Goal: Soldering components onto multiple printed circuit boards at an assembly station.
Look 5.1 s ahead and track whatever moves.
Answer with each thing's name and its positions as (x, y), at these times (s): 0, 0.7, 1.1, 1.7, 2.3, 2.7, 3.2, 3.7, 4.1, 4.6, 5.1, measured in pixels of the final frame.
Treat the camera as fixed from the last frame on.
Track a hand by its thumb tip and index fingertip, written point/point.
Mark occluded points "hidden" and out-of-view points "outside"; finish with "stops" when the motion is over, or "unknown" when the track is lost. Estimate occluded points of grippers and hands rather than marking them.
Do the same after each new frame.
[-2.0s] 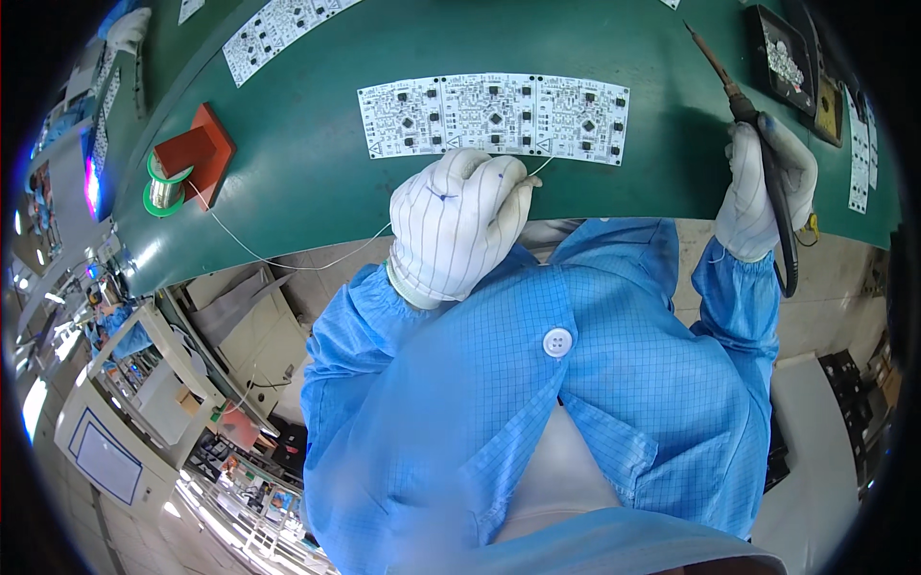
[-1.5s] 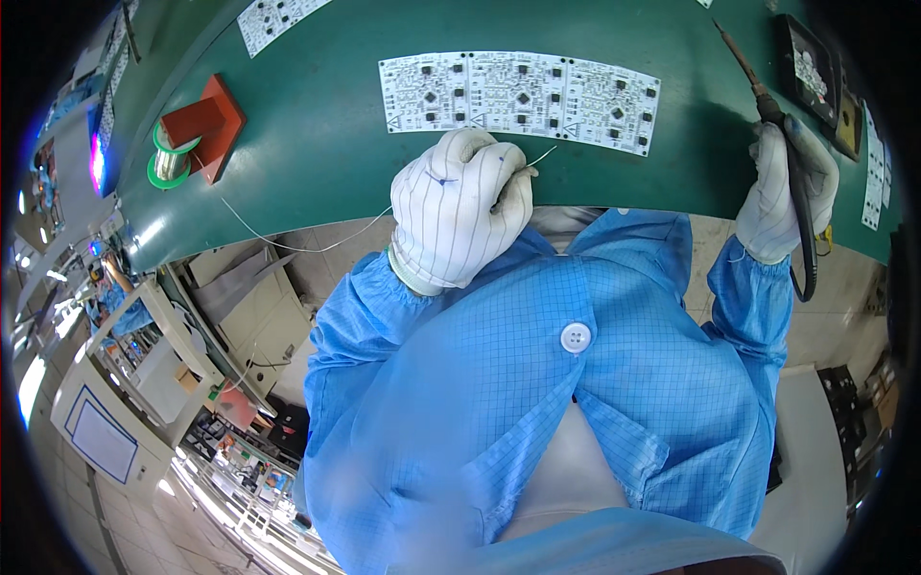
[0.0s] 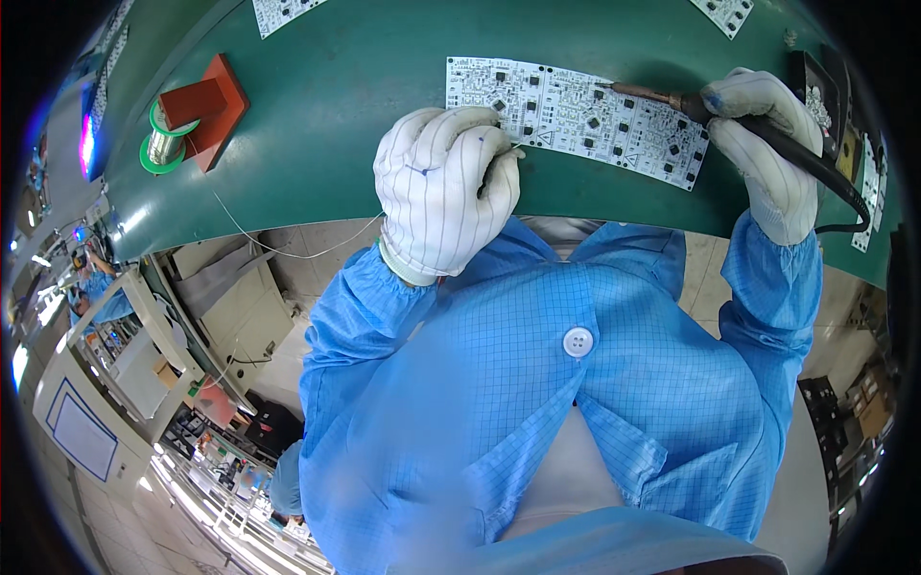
soldering iron: (705, 111) (764, 140) (770, 140) (773, 161) (750, 131) (774, 142) (792, 130) (832, 110) hidden hidden hidden
solder wire: (514, 149) (566, 189) (505, 175) (511, 169) (491, 84) (382, 77) (334, 101) (77, 202) outside (215, 165) (363, 119)
white circuit board panel: (578, 114) (621, 123) (623, 124) (623, 124) (632, 106) (608, 78) (602, 91) (229, 73) hidden outside outside
left hand: (500, 152)/(498, 141) (539, 189)/(540, 182) (494, 175)/(493, 172) (498, 176)/(493, 168) (520, 121)/(492, 120) (465, 133)/(425, 99) (462, 148)/(380, 131) (136, 200)/(121, 177) unknown
right hand: (722, 132)/(717, 105) (765, 154)/(775, 132) (772, 152)/(784, 137) (778, 173)/(791, 160) (742, 117)/(750, 98) (753, 137)/(784, 117) (749, 138)/(785, 121) (795, 111)/(814, 90) unknown

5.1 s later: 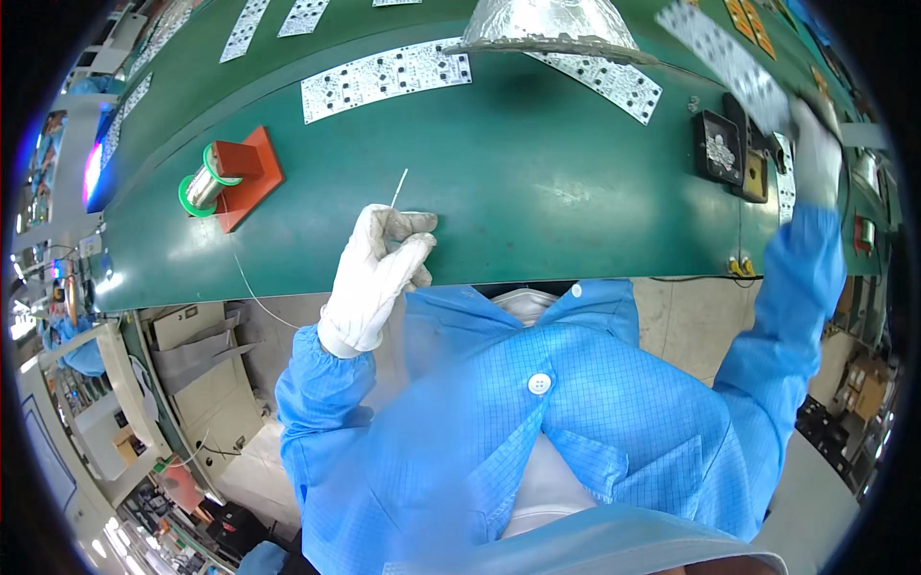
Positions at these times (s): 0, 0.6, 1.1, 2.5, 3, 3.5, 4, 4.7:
soldering iron: (826, 118) (685, 226) (653, 97) (693, 196) (648, 264) (645, 254) (736, 224) (720, 198)
solder wire: (394, 201) (577, 224) (545, 234) (552, 238) (520, 224) (493, 221) (493, 220) (478, 213)
white circuit board panel: (727, 65) (537, 167) (522, 182) (542, 186) (543, 185) (541, 186) (540, 185) (554, 187)
white circuit board panel: (604, 79) (604, 79) (606, 81) hidden hidden hidden hidden (638, 93)
left hand: (422, 237)/(410, 227) (574, 256)/(549, 231) (518, 230)/(523, 217) (542, 246)/(543, 234) (510, 229)/(514, 221) (483, 228)/(485, 218) (484, 225)/(485, 216) (468, 218)/(468, 212)
right hand: (793, 102)/(790, 96) (657, 244)/(671, 229) (639, 117)/(641, 98) (692, 211)/(704, 199) (648, 279)/(661, 262) (641, 268)/(656, 252) (727, 232)/(741, 225) (717, 211)/(725, 206)

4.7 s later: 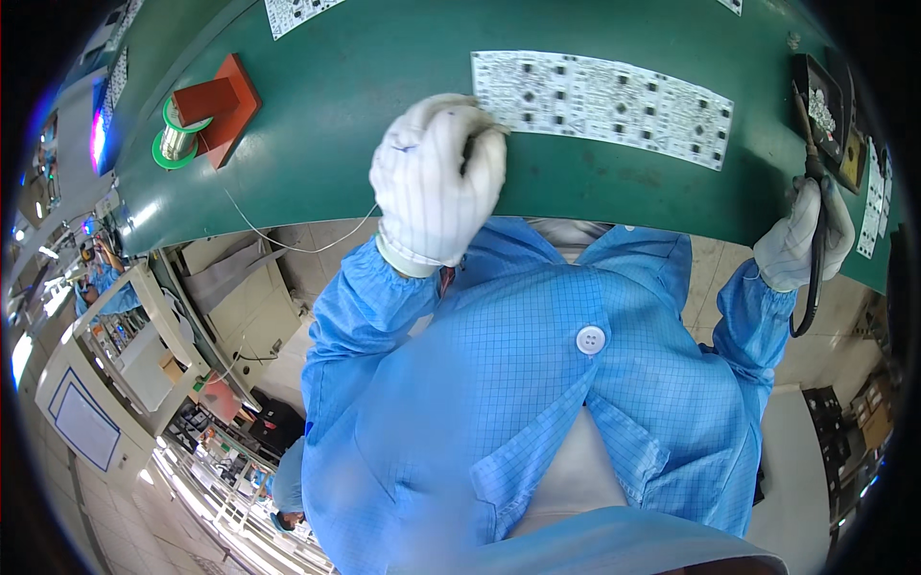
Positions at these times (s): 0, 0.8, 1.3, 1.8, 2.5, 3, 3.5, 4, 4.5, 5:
soldering iron: (816, 172) (802, 156) (774, 148) (663, 212) (634, 191) (800, 158) (793, 137) (789, 138) (790, 131) (821, 154)
solder wire: (497, 126) (497, 132) (462, 79) (526, 129) (558, 129) (489, 98) (400, 79) (391, 95) (308, 265) (231, 29)
white circuit board panel: (604, 101) (628, 112) (629, 111) (629, 112) (629, 111) (631, 111) (622, 103) (614, 104) (634, 126) (246, 9)
left hand: (483, 133)/(482, 126) (490, 140)/(479, 133) (510, 117)/(485, 118) (520, 136)/(510, 126) (548, 137)/(545, 123) (500, 124)/(482, 114) (483, 124)/(436, 117) (484, 139)/(427, 135) (511, 177)/(472, 158) (147, 92)/(144, 83)
right hand: (810, 187)/(819, 185) (793, 172)/(808, 154) (756, 137)/(765, 115) (664, 222)/(681, 215) (629, 208)/(641, 199) (764, 162)/(779, 142) (749, 148)/(781, 131) (747, 147)/(777, 128) (750, 149)/(777, 128) (805, 137)/(815, 124)

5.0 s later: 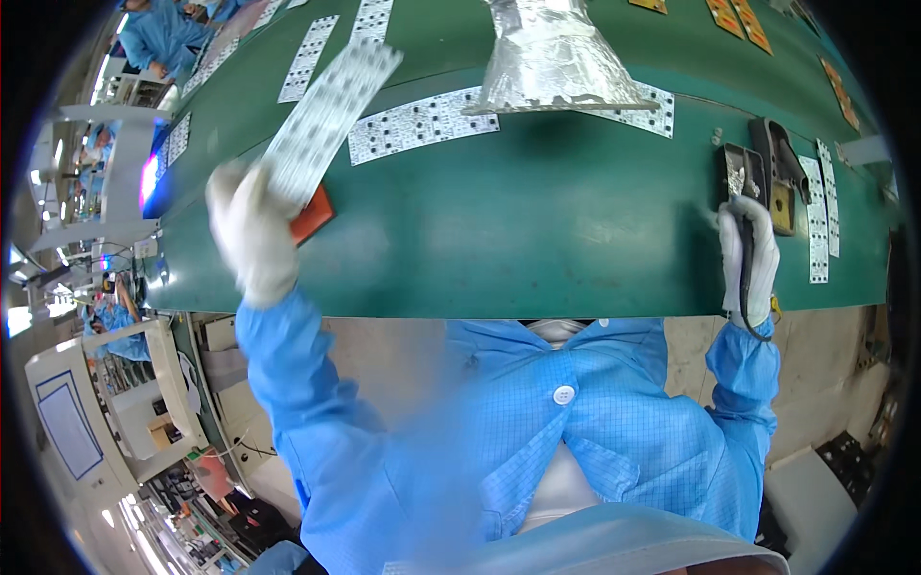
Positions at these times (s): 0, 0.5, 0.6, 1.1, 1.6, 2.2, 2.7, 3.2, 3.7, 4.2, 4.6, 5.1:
soldering iron: (743, 218) (687, 47) (661, 19) (683, 6) (764, 302) (708, 223) (704, 220) (704, 221) (706, 223) (663, 249) stops
solder wire: (355, 156) (348, 35) (335, 74) (409, 225) (482, 262) (532, 266) (553, 261) (579, 269) (572, 278) (544, 280) (540, 279) (504, 267)
white circuit board panel: (325, 126) (436, 18) (436, 18) (436, 18) (436, 18) hidden hidden hidden hidden hidden hidden hidden
white circuit board panel: (648, 4) (648, 4) (648, 4) outside (690, 239) (558, 231) (560, 229) (559, 233) (556, 235) stops
left hand: (270, 169)/(263, 159) (413, 50)/(404, 28) (383, 112)/(381, 91) (426, 247)/(424, 252) (504, 297)/(487, 283) (528, 266)/(521, 254) (558, 266)/(540, 255) (571, 277)/(567, 263) (558, 286)/(557, 273) (531, 284)/(529, 280) (526, 282)/(523, 277) (493, 270)/(494, 264)
right hand: (728, 212)/(735, 197) (673, 40)/(679, 24) (653, 14)/outside outside (737, 304)/(767, 276) (697, 231)/(711, 215) (700, 230)/(717, 217) (703, 234)/(713, 219) (708, 234)/(718, 219) (656, 265)/(673, 249) (663, 268)/(676, 254) (666, 266)/(679, 253)

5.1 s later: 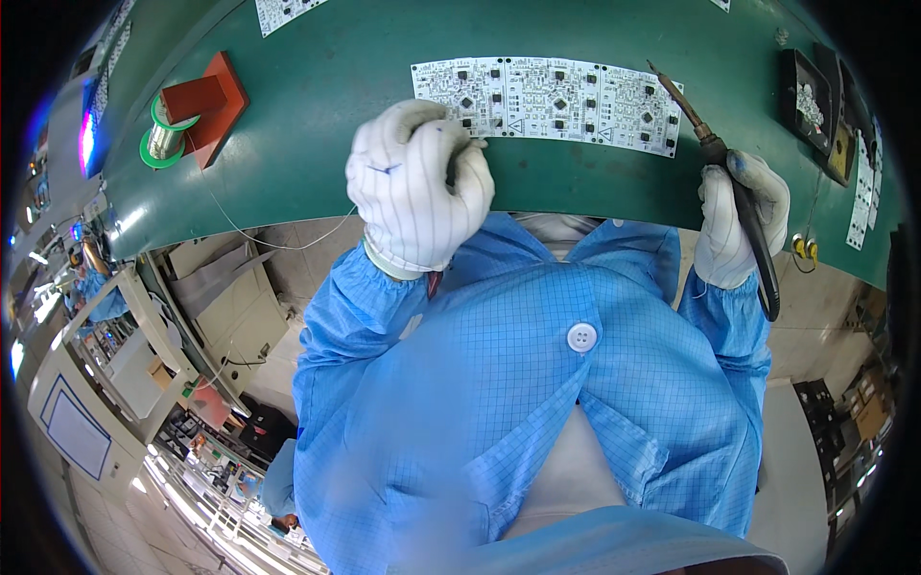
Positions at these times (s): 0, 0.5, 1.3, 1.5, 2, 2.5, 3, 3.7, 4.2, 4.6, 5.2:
soldering iron: (717, 154) (718, 153) (720, 152) (720, 152) (602, 200) (600, 200) (761, 150) (771, 122) (768, 119) (724, 153) (691, 130)
solder wire: (476, 141) (524, 152) (498, 160) (496, 161) (497, 160) (500, 160) (451, 99) (399, 92) (425, 132) (391, 91) (560, 133)
white circuit board panel: (548, 99) (608, 109) (607, 109) (607, 109) (607, 109) (607, 109) (607, 109) (608, 110) (613, 130) (564, 142) (572, 142)
left hand: (460, 145)/(460, 137) (509, 160)/(508, 146) (480, 168)/(479, 157) (478, 169)/(476, 159) (478, 169)/(477, 159) (477, 166)/(476, 159) (469, 130)/(455, 126) (464, 141)/(410, 142) (488, 186)/(421, 187) (434, 107)/(406, 119) (551, 141)/(539, 134)
right hand: (710, 170)/(733, 160) (715, 170)/(738, 160) (716, 170)/(736, 157) (716, 169)/(737, 156) (600, 221)/(615, 207) (599, 219)/(613, 203) (747, 131)/(759, 117) (729, 135)/(761, 117) (731, 132)/(760, 113) (694, 173)/(715, 154) (714, 148)/(708, 123)

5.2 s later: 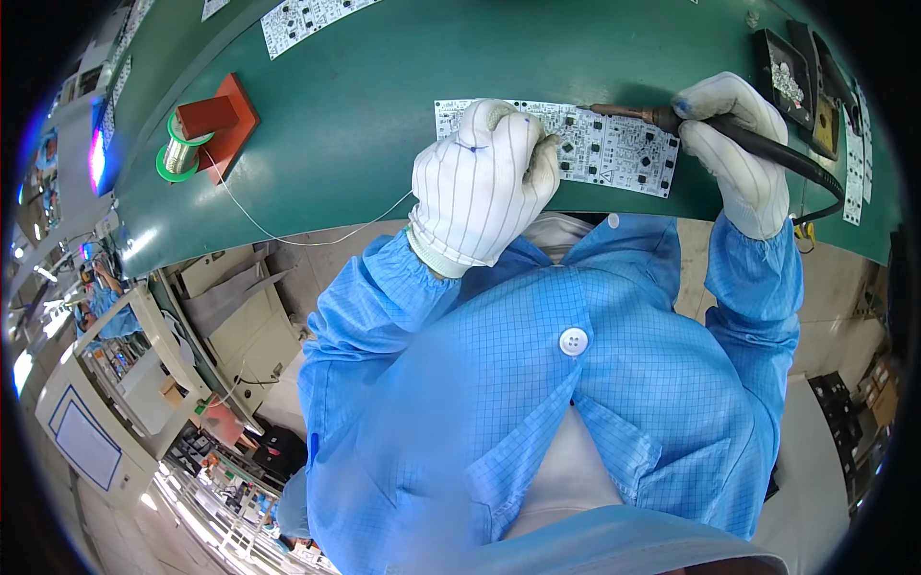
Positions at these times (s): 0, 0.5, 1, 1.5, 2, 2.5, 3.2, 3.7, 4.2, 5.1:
soldering iron: (671, 119) (660, 117) (668, 136) (677, 147) (820, 166) (817, 143) hidden hidden hidden (715, 90)
solder wire: (550, 135) (553, 129) (567, 91) (565, 89) (592, 149) (526, 159) outside (388, 13) (398, 117) (488, 137)
white circuit board panel: (561, 142) (563, 144) (559, 154) (561, 155) (597, 170) (565, 177) outside outside stops
left hand: (542, 144)/(530, 137) (547, 139)/(527, 128) (554, 141)/(545, 102) (555, 147)/(552, 109) (560, 171)/(559, 150) (485, 187)/(491, 166) outside (241, 54)/(272, 42) (388, 141)/(388, 129) (492, 146)/(481, 135)
right hand: (694, 133)/(685, 111) (683, 126)/(674, 106) (694, 151)/(685, 124) (705, 174)/(697, 141) (813, 169)/(824, 163) (810, 147)/(823, 138) unknown

